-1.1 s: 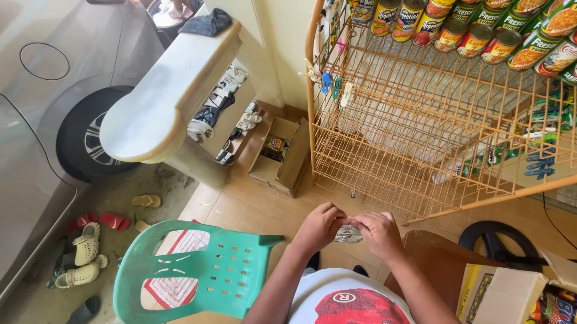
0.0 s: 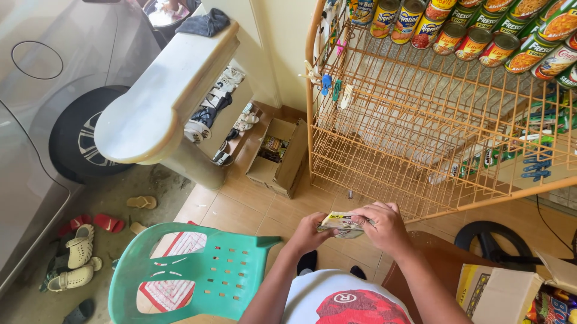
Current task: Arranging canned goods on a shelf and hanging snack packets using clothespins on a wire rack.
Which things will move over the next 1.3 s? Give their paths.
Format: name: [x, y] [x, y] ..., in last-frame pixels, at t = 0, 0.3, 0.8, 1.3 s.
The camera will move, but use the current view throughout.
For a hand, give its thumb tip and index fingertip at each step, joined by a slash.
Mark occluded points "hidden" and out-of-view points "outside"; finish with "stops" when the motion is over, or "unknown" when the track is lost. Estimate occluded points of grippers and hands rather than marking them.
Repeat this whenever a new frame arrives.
strip of white and yellow Kopiko sachets: [343, 224] [339, 223] [332, 218] [315, 197]
left hand: [339, 235]/[335, 224] [322, 235]/[316, 230] [300, 205]/[320, 207] [291, 185]/[297, 176]
right hand: [352, 218]/[352, 215] [357, 219]/[356, 212] [359, 231]/[352, 220] [362, 238]/[355, 231]

